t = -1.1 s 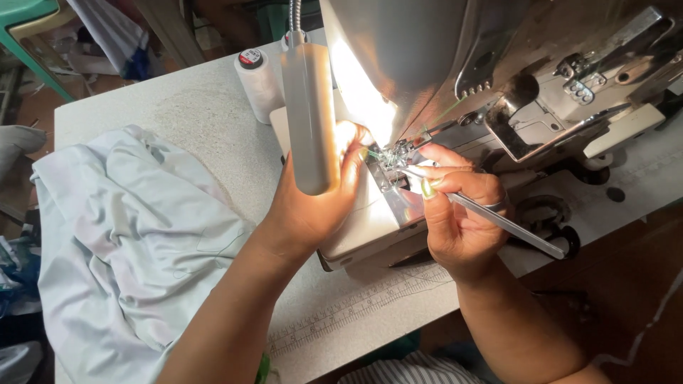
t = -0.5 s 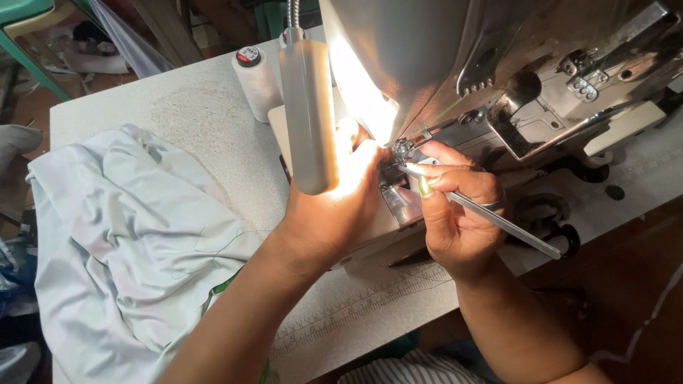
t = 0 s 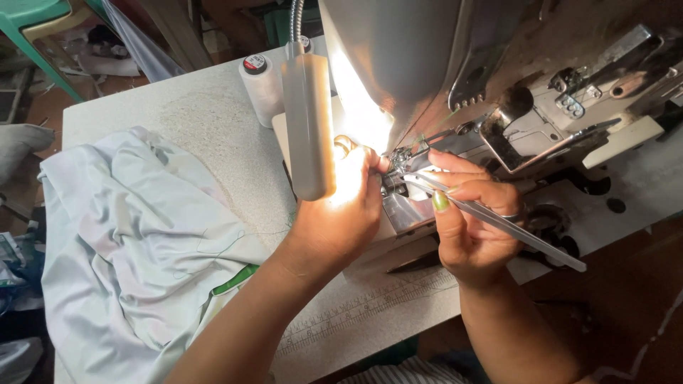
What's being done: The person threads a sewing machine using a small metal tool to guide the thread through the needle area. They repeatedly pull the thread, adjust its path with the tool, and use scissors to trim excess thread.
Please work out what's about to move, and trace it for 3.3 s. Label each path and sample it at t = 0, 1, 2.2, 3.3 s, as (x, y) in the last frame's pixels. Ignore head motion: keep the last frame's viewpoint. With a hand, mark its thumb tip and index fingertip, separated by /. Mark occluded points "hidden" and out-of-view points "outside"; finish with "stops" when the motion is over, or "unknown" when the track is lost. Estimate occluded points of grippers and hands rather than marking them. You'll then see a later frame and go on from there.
long metal tweezers: (494, 220) (505, 219) (505, 211) (510, 211)
thin green sewing thread: (391, 163) (395, 161) (385, 157) (346, 159)
left hand: (369, 163)/(377, 162) (375, 155)/(376, 166) (363, 158)/(357, 164) (275, 160)/(259, 165)

